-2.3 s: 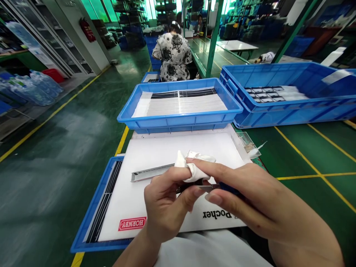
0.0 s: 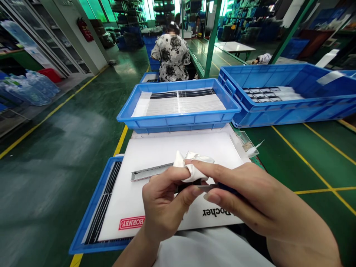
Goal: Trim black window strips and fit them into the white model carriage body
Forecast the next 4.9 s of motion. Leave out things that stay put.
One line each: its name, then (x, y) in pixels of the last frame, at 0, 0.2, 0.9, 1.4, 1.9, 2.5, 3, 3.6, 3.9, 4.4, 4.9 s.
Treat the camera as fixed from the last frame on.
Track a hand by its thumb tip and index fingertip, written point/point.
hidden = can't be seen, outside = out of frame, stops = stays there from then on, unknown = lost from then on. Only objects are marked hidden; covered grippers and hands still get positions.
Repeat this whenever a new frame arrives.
blue-handled craft knife: (217, 187) (218, 187) (216, 184) (214, 185) (211, 186) (207, 184) (207, 185) (206, 184) (204, 184) stops
white cloth: (191, 168) (192, 167) (192, 164) (190, 166) (187, 167) (185, 166) (184, 166) (183, 166) stops
dark model carriage part: (189, 185) (189, 184) (191, 181) (189, 182) (186, 183) (184, 181) (183, 182) stops
left hand: (201, 188)/(197, 180) (202, 187)/(199, 181) (200, 184)/(199, 176) (194, 186)/(193, 178) (194, 188)/(194, 182) (190, 186)/(190, 179) stops
right hand: (208, 196)/(187, 165) (208, 194)/(186, 166) (208, 188)/(186, 166) (205, 195)/(184, 166) (203, 191)/(181, 169) (199, 190)/(180, 166) (201, 194)/(179, 169) (198, 192)/(178, 167) stops

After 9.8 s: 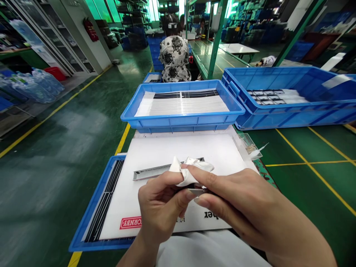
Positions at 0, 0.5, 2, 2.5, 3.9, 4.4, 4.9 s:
blue-handled craft knife: (210, 191) (210, 191) (207, 198) (208, 202) (203, 203) (203, 197) (206, 196)
dark model carriage part: (187, 187) (189, 186) (186, 194) (186, 197) (184, 198) (186, 191) (188, 191)
left hand: (192, 192)/(193, 184) (194, 194)/(194, 184) (191, 199)/(192, 191) (188, 203)/(190, 195) (187, 204)/(191, 196) (184, 198)/(187, 193) (190, 197)/(193, 193)
right hand: (205, 198)/(182, 172) (206, 198)/(183, 174) (198, 202)/(178, 180) (200, 205)/(179, 183) (194, 207)/(176, 180) (193, 203)/(177, 176) (196, 200)/(179, 177)

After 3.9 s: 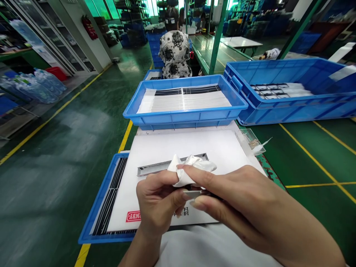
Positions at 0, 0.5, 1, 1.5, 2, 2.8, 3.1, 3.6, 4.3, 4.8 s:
blue-handled craft knife: (207, 193) (207, 187) (210, 187) (209, 185) (207, 186) stops
dark model carriage part: (189, 188) (190, 182) (192, 182) (192, 181) (190, 182) stops
left hand: (191, 193)/(195, 186) (189, 188)/(191, 184) (194, 188)/(197, 184) (193, 186)/(195, 182) (191, 187)/(194, 185) (190, 188)/(192, 186) (189, 190)/(190, 186) (187, 191)/(190, 183) (187, 188)/(189, 181) (190, 190)/(191, 182)
right hand: (198, 196)/(179, 172) (197, 193)/(180, 168) (200, 191)/(183, 169) (201, 189)/(183, 168) (200, 192)/(182, 170) (200, 192)/(181, 172) (199, 193)/(180, 173) (199, 192)/(179, 169) (198, 191)/(178, 170) (201, 191)/(182, 171)

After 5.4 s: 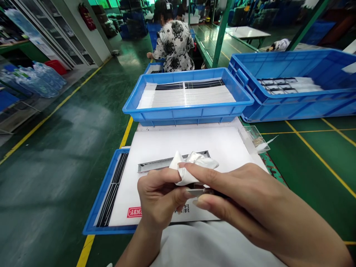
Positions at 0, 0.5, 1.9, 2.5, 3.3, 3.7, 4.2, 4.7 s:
blue-handled craft knife: (211, 191) (210, 193) (205, 196) (202, 194) (202, 196) stops
white cloth: (191, 165) (190, 167) (184, 168) (182, 169) (179, 169) (176, 169) (178, 170) (178, 171)
dark model carriage part: (192, 186) (191, 188) (187, 192) (183, 190) stops
left hand: (191, 195)/(192, 188) (191, 196)/(193, 187) (190, 199)/(190, 185) (184, 199)/(186, 188) (186, 199)/(188, 188) (186, 200)/(189, 190) (188, 197)/(192, 189) (189, 200)/(191, 188)
right hand: (201, 194)/(181, 173) (200, 197)/(179, 174) (194, 198)/(172, 178) (191, 198)/(170, 177) (189, 199)/(168, 178) (191, 195)/(168, 177) (195, 194)/(171, 177) (195, 192)/(171, 177)

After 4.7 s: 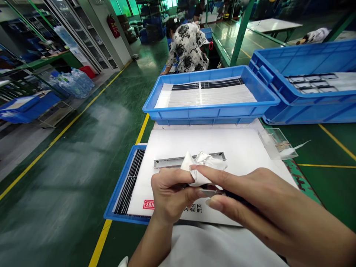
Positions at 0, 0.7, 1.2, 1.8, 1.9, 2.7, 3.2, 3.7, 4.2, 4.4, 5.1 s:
blue-handled craft knife: (222, 193) (222, 191) (221, 192) (221, 190) (220, 190) (217, 192) (216, 191) (216, 191) (214, 190) stops
white cloth: (201, 166) (201, 165) (200, 165) (200, 164) (199, 164) (196, 166) stops
dark model carriage part: (205, 187) (205, 186) (205, 186) (204, 184) (203, 184) (199, 186) (198, 185) (198, 186) (197, 184) stops
left hand: (213, 195)/(214, 184) (211, 194)/(211, 182) (217, 202)/(212, 186) (210, 193)/(210, 179) (209, 193)/(210, 181) (205, 195)/(206, 183) (204, 194)/(205, 182) (203, 195)/(204, 183) (203, 193)/(203, 183) (205, 196)/(202, 179) (199, 190)/(201, 181)
right hand: (219, 188)/(192, 172) (218, 188)/(192, 172) (215, 189)/(191, 172) (215, 190)/(192, 172) (215, 188)/(191, 172) (212, 191)/(187, 171) (208, 191)/(185, 172) (208, 190)/(186, 170) (209, 189)/(185, 169) (208, 192)/(185, 174) (207, 191)/(187, 168)

